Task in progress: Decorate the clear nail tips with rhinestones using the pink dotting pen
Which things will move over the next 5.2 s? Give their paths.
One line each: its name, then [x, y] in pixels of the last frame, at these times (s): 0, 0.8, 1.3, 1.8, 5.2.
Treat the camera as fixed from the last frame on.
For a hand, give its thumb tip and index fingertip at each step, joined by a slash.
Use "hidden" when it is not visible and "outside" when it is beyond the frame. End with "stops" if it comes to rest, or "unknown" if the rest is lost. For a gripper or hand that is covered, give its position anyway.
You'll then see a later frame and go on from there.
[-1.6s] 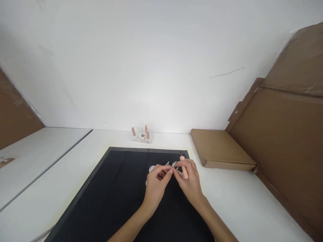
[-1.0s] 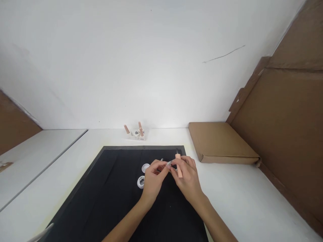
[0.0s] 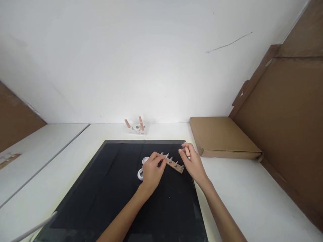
wooden nail tip stand: [9, 161] [9, 161] [9, 161] [9, 161] outside
left hand: [164, 157]/[167, 158] [164, 156]/[166, 157] [164, 157]/[166, 158] [161, 159]/[165, 159] outside

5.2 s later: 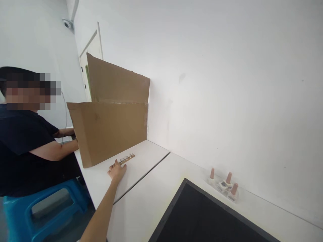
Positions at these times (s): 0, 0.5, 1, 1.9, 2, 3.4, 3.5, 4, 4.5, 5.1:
wooden nail tip stand: [124, 161] [135, 169] [215, 191] outside stops
left hand: [122, 164]/[118, 162] [132, 172]/[129, 167] [201, 193]/[191, 178] outside outside outside outside outside outside outside

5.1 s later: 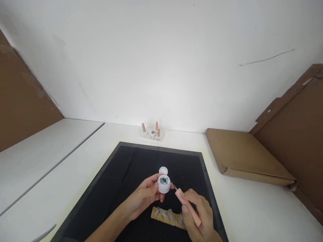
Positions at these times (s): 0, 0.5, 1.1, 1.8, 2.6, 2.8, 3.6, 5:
pink-handled brush pen: [187, 205] [185, 205] [184, 202] [188, 197] [182, 201] [181, 200] [181, 202] [188, 192]
small white gel jar: [164, 184] [166, 188] [165, 192] [163, 186] [165, 192] [164, 193] [166, 194] [160, 186]
left hand: [161, 183]/[168, 180] [161, 182]/[168, 187] [161, 186]/[163, 194] [159, 176]/[167, 187] [164, 185]/[163, 193] [164, 184]/[162, 193] [167, 190]/[163, 195] [157, 178]/[166, 183]
right hand: [187, 205]/[181, 199] [184, 204]/[179, 202] [180, 200]/[176, 201] [186, 195]/[181, 195] [179, 200]/[173, 199] [177, 200]/[172, 198] [178, 199]/[173, 197] [189, 198]/[184, 198]

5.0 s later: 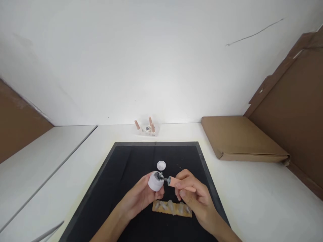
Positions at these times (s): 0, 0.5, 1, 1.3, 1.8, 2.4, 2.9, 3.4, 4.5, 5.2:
pink-handled brush pen: [180, 184] [184, 177] [187, 174] [186, 174] [186, 172] [184, 173] [190, 173] [182, 185] [180, 187] [181, 191]
small white gel jar: [156, 181] [150, 168] [147, 171] stops
clear nail tip on peg: [157, 205] [157, 205] [157, 205] [157, 205] [158, 206] [152, 202] [162, 175] [162, 181] [168, 194] [164, 191]
left hand: [150, 174]/[160, 178] [151, 171]/[153, 163] [146, 178]/[147, 167] [137, 194]/[142, 180] [161, 217]/[161, 213] [157, 210]/[156, 209] [162, 183]/[165, 181] [160, 186]/[162, 185] [167, 196]/[167, 196] [165, 192]/[162, 192]
right hand: [182, 190]/[176, 191] [187, 183]/[182, 183] [188, 178]/[183, 176] [186, 177]/[183, 176] [185, 176]/[182, 175] [184, 176]/[180, 175] [187, 172]/[184, 169] [180, 183]/[177, 184] [178, 184]/[175, 186] [178, 192]/[173, 192]

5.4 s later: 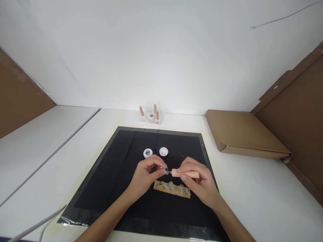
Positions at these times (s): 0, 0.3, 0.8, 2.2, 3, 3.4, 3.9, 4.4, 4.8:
pink-handled brush pen: [184, 173] [188, 173] [185, 171] [186, 169] [183, 171] [182, 169] [181, 167] stops
clear nail tip on peg: [166, 171] [167, 171] [170, 176] [166, 168] [165, 166] stops
left hand: [168, 170]/[166, 170] [168, 171]/[166, 171] [171, 176]/[171, 178] [167, 171]/[166, 170] stops
right hand: [181, 174]/[177, 175] [184, 171]/[180, 176] [182, 168]/[181, 175] [184, 170]/[179, 166] [180, 175]/[174, 171] [180, 170]/[175, 169] [180, 169]/[175, 168] [182, 170]/[173, 168] [182, 171]/[171, 168]

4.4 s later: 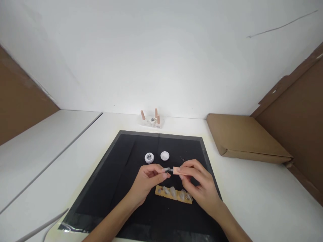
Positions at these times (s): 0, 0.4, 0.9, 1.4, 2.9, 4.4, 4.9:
pink-handled brush pen: [182, 171] [181, 172] [181, 174] [185, 170] [188, 179] [190, 180] [192, 180]
clear nail tip on peg: [167, 170] [166, 169] [166, 169] [165, 169] [171, 179] [172, 180] [173, 181]
left hand: [169, 174]/[165, 176] [169, 174]/[166, 175] [168, 173]/[164, 176] [167, 174]/[163, 177] [171, 178]/[172, 180] [170, 179]/[174, 182] [171, 179]/[174, 182]
right hand: [184, 175]/[175, 173] [184, 176]/[174, 173] [183, 176]/[176, 180] [187, 173]/[181, 176] [185, 181]/[186, 174] [188, 181]/[188, 175] [188, 180]/[190, 176]

